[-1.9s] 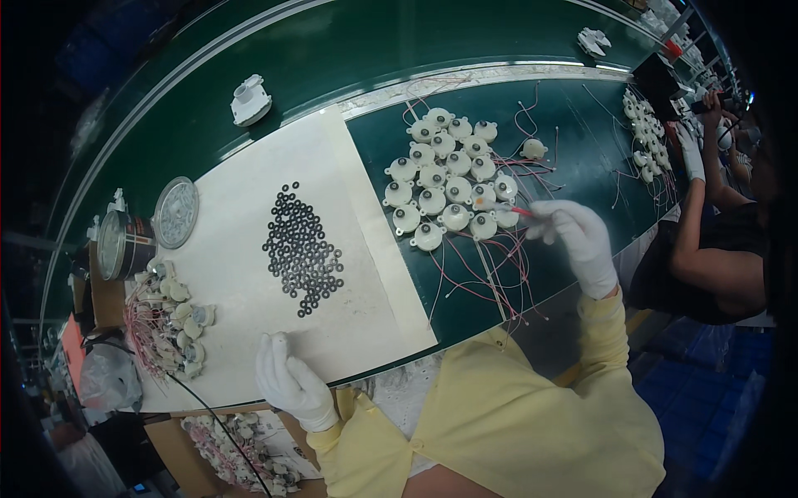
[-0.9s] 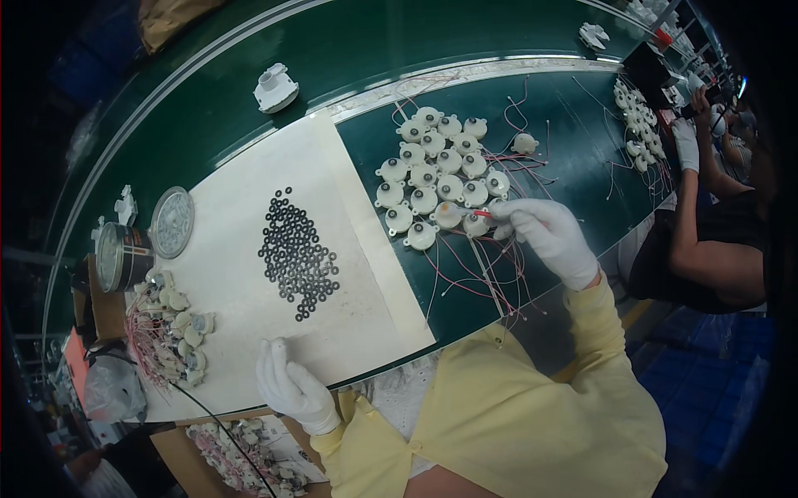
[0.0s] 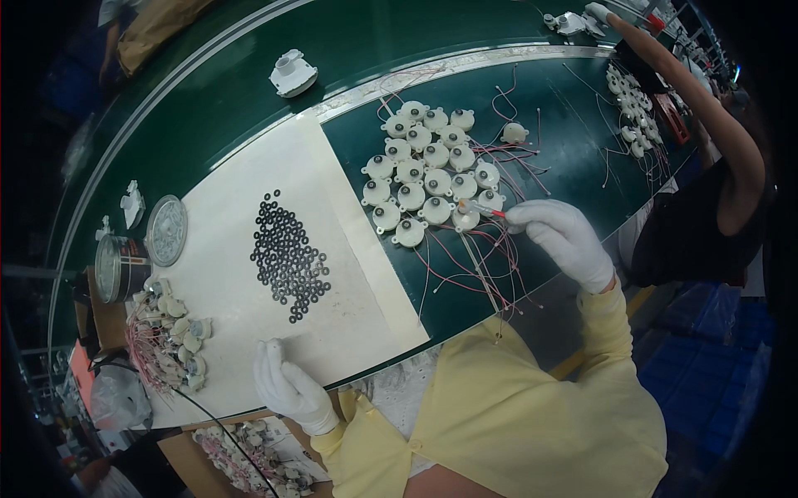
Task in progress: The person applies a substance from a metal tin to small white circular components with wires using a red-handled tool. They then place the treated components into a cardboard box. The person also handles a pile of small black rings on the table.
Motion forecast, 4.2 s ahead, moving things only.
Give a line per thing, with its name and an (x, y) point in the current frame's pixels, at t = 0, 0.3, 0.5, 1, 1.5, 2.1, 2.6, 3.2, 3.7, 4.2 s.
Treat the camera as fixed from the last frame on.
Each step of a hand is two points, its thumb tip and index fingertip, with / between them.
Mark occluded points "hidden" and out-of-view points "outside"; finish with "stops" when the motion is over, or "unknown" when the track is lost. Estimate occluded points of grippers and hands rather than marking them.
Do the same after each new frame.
red-handled brush: (489, 210) (490, 207) (494, 203) (493, 214) (490, 214) (500, 217) (507, 211) (523, 200) (530, 204) (553, 196)
left hand: (282, 365)/(272, 343) (282, 364)/(272, 342) (282, 364)/(272, 342) (283, 363)/(274, 342) (282, 363)/(274, 342) (283, 364)/(273, 343) (282, 363)/(273, 343) (282, 364)/(272, 344) (273, 382)/(266, 355) (378, 106)/outside
right hand: (530, 231)/(512, 218) (530, 229)/(511, 214) (539, 219)/(517, 208) (539, 211)/(514, 210) (537, 209)/(512, 213) (544, 211)/(522, 217) (554, 208)/(530, 214) (568, 195)/(544, 201) (573, 197)/(550, 204) (597, 204)/(563, 203)

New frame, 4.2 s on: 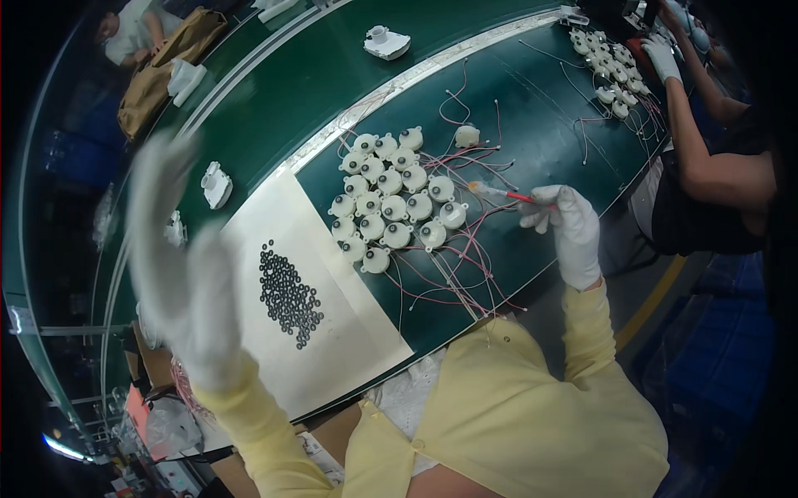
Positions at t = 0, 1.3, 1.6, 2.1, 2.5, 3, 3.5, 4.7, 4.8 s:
red-handled brush: (509, 194) (514, 201) (519, 200) (426, 180) (193, 309) (202, 309) stops
batch of white round components with black rings: (391, 198) (391, 198) (391, 198) (391, 198) (391, 198) (391, 198) (391, 198) (440, 154) (469, 138)
single white round component with wires: (466, 137) (67, 263) (177, 387) (253, 381) (267, 386) (276, 387) (255, 384) stops
left hand: (216, 235)/(182, 143) (55, 291)/(59, 241) (161, 389)/(161, 365) (256, 367)/(257, 366) (267, 372)/(263, 366) (277, 373)/(250, 365) (230, 388)/(178, 372) (408, 209)/(398, 127) (431, 193)/(419, 114)
right hand: (564, 189)/(530, 195) (578, 200)/(540, 213) (583, 191)/(547, 201) (509, 220)/(474, 189) (220, 314)/(211, 307) (310, 356)/(267, 314) (373, 377)/(338, 336) (419, 286)/(403, 253) (447, 261)/(433, 232)

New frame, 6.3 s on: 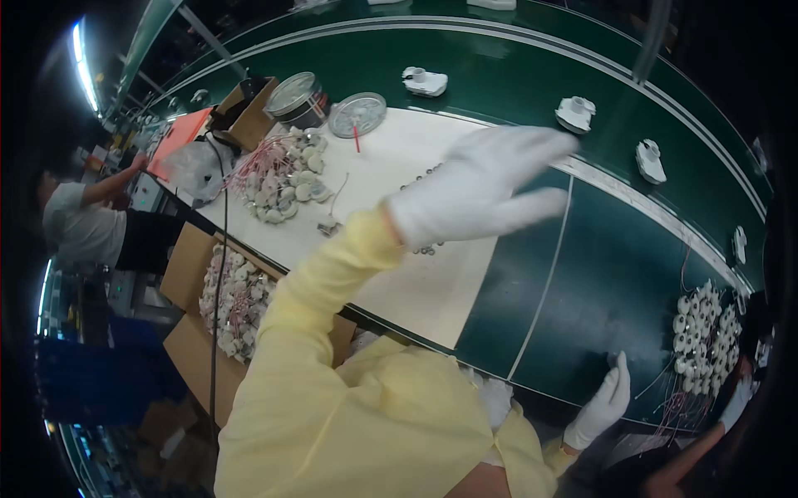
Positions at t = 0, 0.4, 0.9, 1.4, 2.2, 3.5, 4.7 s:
red-handled brush: (357, 134) (357, 134) (362, 132) (374, 127) (391, 133) (389, 126) (385, 125)
left hand: (580, 221)/(590, 161) (339, 237)/(342, 214) (333, 225)/(321, 192) (337, 225)/(325, 191) (339, 225)/(329, 196) unknown
right hand: (613, 371)/(620, 352) (538, 257)/(535, 222) (367, 145)/(371, 127) (385, 133)/(394, 129) (407, 141)/(413, 133) (422, 125)/(407, 122) (419, 120)/(407, 120)

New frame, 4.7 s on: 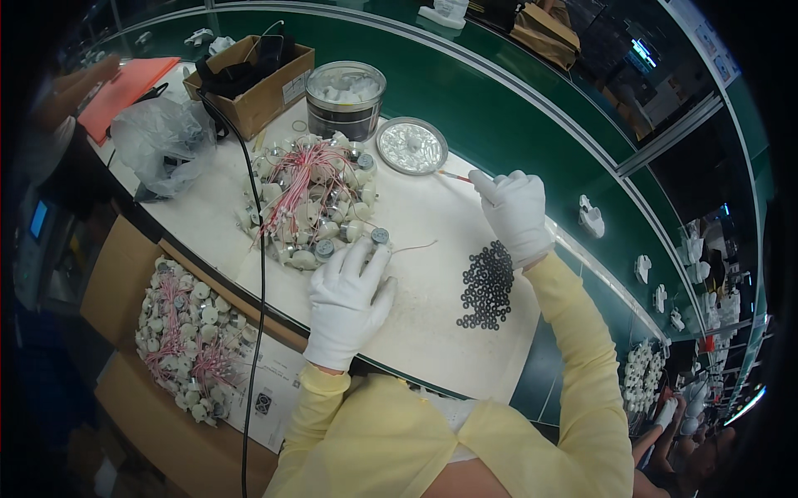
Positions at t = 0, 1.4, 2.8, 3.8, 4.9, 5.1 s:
red-handled brush: (459, 178) (437, 156) (424, 142) (428, 148) (438, 155) (438, 155)
left hand: (388, 283)/(384, 247) (404, 182)/(403, 158) (404, 258)/(401, 232) (401, 253)/(400, 222) (350, 233)/(347, 211) (343, 226)/(341, 203)
right hand: (493, 187)/(481, 182) (452, 143)/(461, 144) (446, 149)/(441, 149) (453, 163)/(436, 148) (360, 252)/(346, 202) (357, 228)/(349, 190)

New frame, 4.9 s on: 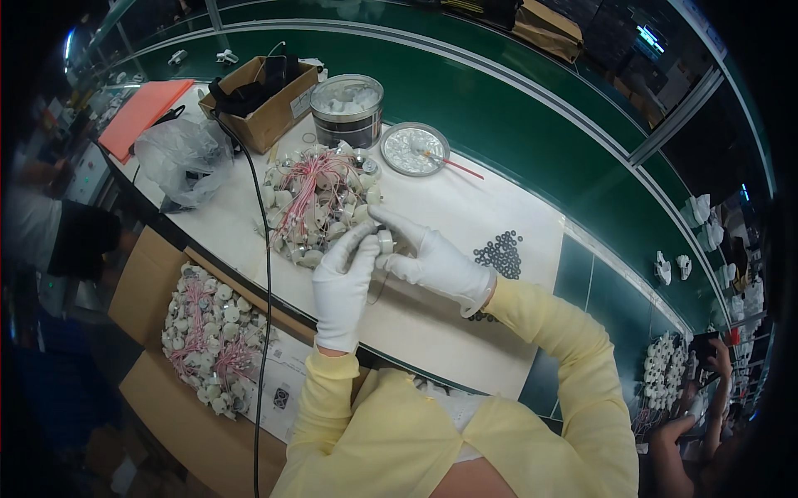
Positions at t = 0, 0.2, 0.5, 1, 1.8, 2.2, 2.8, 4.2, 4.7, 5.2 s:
single white round component with wires: (384, 242) (385, 227) (350, 270) stops
bundle of white components with pink wires: (319, 200) (319, 200) (319, 200) (293, 216) (279, 209) (281, 209) (281, 205) (277, 203) (265, 203) (277, 200)
left hand: (373, 243)/(369, 222) (365, 237)/(362, 215) (319, 210)/(301, 185) (317, 227)/(306, 211) (323, 208)/(310, 198) (325, 207)/(313, 202) (326, 208)/(312, 202) (327, 213)/(314, 201) (323, 215)/(311, 201) (326, 207)/(312, 198)
right hand: (383, 260)/(368, 214) (379, 238)/(370, 202) (401, 235)/(401, 217) (282, 155)/(268, 148) (296, 163)/(303, 154) (291, 158)/(299, 154) (312, 138)/(312, 136) (281, 140)/(291, 135) (287, 152)/(294, 143) (284, 126)/(300, 132)

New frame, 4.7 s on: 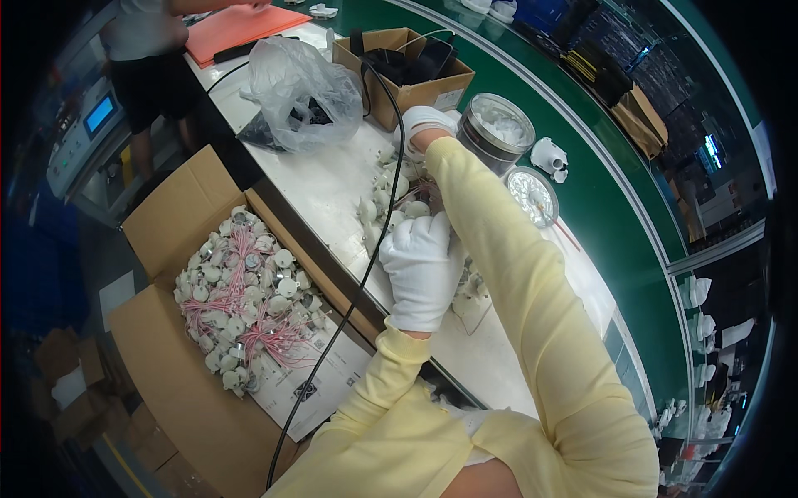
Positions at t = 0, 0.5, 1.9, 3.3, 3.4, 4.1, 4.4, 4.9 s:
bundle of white components with pink wires: (414, 207) (433, 211) (435, 209) (434, 209) (434, 209) (437, 209) (441, 214) (441, 223)
small thread snips: hidden (433, 110) (492, 197) (468, 190) (469, 190) (459, 162) (426, 121) (395, 149)
left hand: (449, 237)/(444, 219) (459, 232)/(449, 218) (453, 228)/(441, 217) (450, 228)/(441, 214) (449, 228)/(440, 214) (459, 234)/(452, 222) (453, 237)/(446, 216) (453, 227)/(427, 188)
right hand: (401, 141)/(408, 134) (447, 127)/(452, 139) (485, 207)/(485, 195) (469, 199)/(465, 192) (468, 199)/(465, 192) (467, 166)/(457, 156) (420, 110)/(423, 110) (460, 224)/(438, 183)

